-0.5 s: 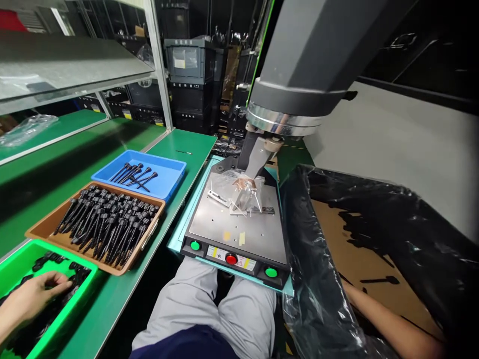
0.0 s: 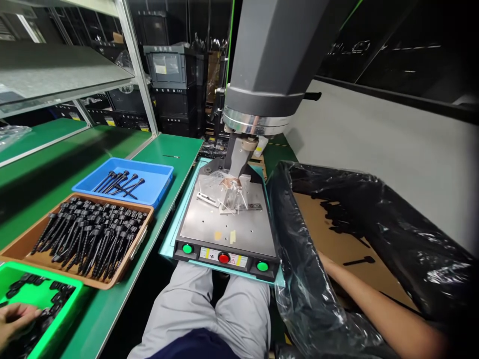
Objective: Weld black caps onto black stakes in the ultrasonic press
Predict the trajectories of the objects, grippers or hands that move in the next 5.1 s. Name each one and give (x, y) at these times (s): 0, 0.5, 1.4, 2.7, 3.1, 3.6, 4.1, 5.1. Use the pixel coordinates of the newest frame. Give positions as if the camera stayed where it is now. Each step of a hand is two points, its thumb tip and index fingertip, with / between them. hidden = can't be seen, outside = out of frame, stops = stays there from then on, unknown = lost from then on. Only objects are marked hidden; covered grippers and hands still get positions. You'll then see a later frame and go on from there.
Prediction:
black plastic stake: hidden (343, 229) (264, 267) (231, 262) (239, 257) (230, 227) (236, 194) (231, 189)
small black cap: hidden hidden (232, 233) (227, 240) (237, 237) (229, 208) (237, 186) (235, 181)

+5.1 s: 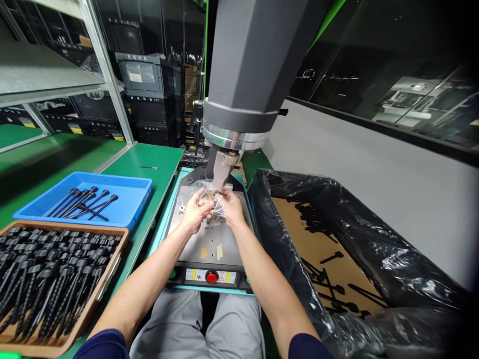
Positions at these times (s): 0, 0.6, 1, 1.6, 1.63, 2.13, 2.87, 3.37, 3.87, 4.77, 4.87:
left hand: (215, 202)/(204, 189) (219, 200)/(204, 189) (218, 201)/(205, 193) (210, 207)/(198, 201) (209, 210)/(197, 203) (174, 265)/(162, 249) (168, 273)/(162, 253) (179, 253)/(180, 246) (225, 210)/(220, 209) (220, 204)/(219, 211) (219, 202)/(218, 210)
right hand: (216, 195)/(218, 190) (223, 211)/(223, 200) (223, 223)/(223, 214) (228, 233)/(225, 228) (229, 233)/(226, 229) (251, 275)/(260, 259) (253, 280)/(267, 265) (254, 280)/(266, 265) (253, 267)/(254, 257) (217, 198)/(218, 190) (216, 196)/(216, 191)

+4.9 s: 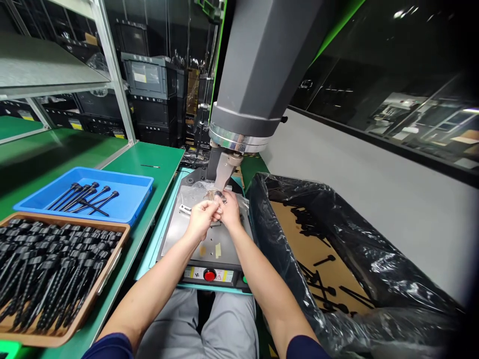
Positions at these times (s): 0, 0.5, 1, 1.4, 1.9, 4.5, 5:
black plastic stake: (217, 203) (220, 206) (241, 246) (243, 252) (226, 260) hidden hidden
small black cap: (219, 194) (223, 197) (239, 240) (240, 245) (229, 248) hidden hidden
left hand: (220, 201)/(219, 209) (219, 204)/(218, 208) (223, 224)/(221, 230) (220, 251)/(217, 249) (224, 266)/(222, 266) unknown
right hand: (217, 196)/(217, 191) (222, 199)/(221, 194) (235, 243)/(237, 234) (231, 248)/(236, 239) (230, 256)/(234, 239) unknown

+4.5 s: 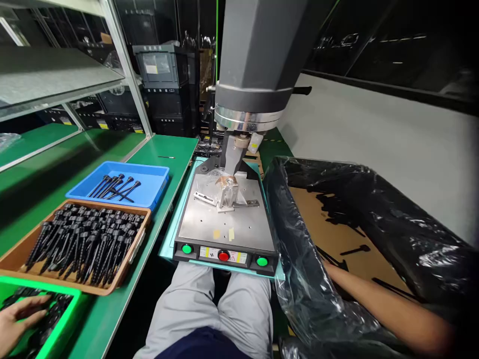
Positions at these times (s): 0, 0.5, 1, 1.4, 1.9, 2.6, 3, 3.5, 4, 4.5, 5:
black plastic stake: hidden (316, 231) (317, 233) (229, 251) (226, 243) (226, 243) (227, 242) (239, 250) (235, 233) (227, 210) (230, 191)
small black cap: hidden hidden (120, 230) (209, 214) (220, 228) (222, 229) (225, 230) (237, 234) (234, 216) (234, 199) (233, 183)

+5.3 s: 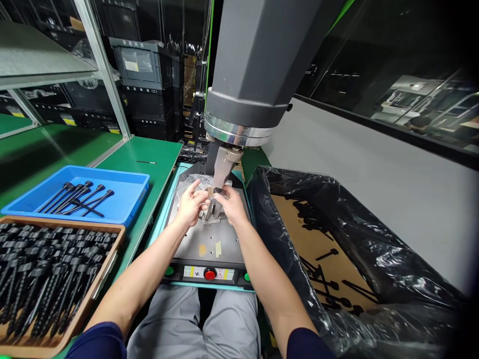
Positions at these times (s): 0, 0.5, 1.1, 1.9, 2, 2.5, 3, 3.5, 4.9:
left hand: (209, 192)/(199, 180) (209, 194)/(199, 182) (211, 193)/(200, 184) (182, 221)/(174, 213) (167, 237)/(157, 227) (168, 267)/(161, 246) (167, 268)/(158, 247) (185, 236)/(185, 227) (213, 197)/(207, 189)
right hand: (215, 193)/(216, 185) (219, 198)/(220, 188) (231, 202)/(224, 196) (243, 239)/(240, 233) (251, 253)/(250, 245) (250, 276)/(261, 258) (248, 275)/(262, 258) (249, 275)/(262, 258) (217, 196)/(221, 188)

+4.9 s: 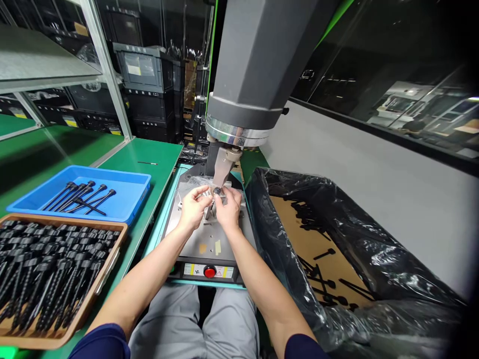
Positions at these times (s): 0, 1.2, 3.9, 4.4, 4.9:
black plastic stake: (215, 201) (249, 253) hidden hidden hidden
small black cap: (218, 190) (244, 245) hidden hidden hidden
left hand: (214, 196)/(208, 188) (213, 251)/(212, 250) unknown
right hand: (218, 196)/(221, 188) (236, 249)/(241, 237) unknown

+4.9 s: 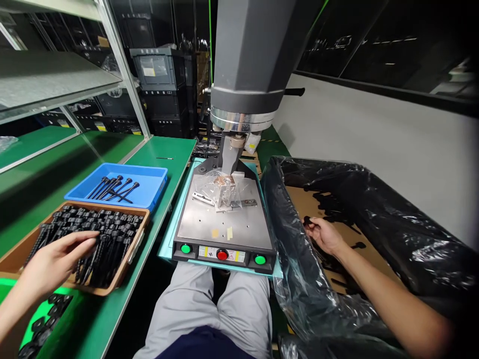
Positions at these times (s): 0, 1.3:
black plastic stake: (308, 223) (225, 237)
small black cap: (98, 238) (219, 230)
left hand: (94, 241)/(99, 237) (221, 233)/(223, 225)
right hand: (305, 215)/(311, 224) (225, 238)/(222, 237)

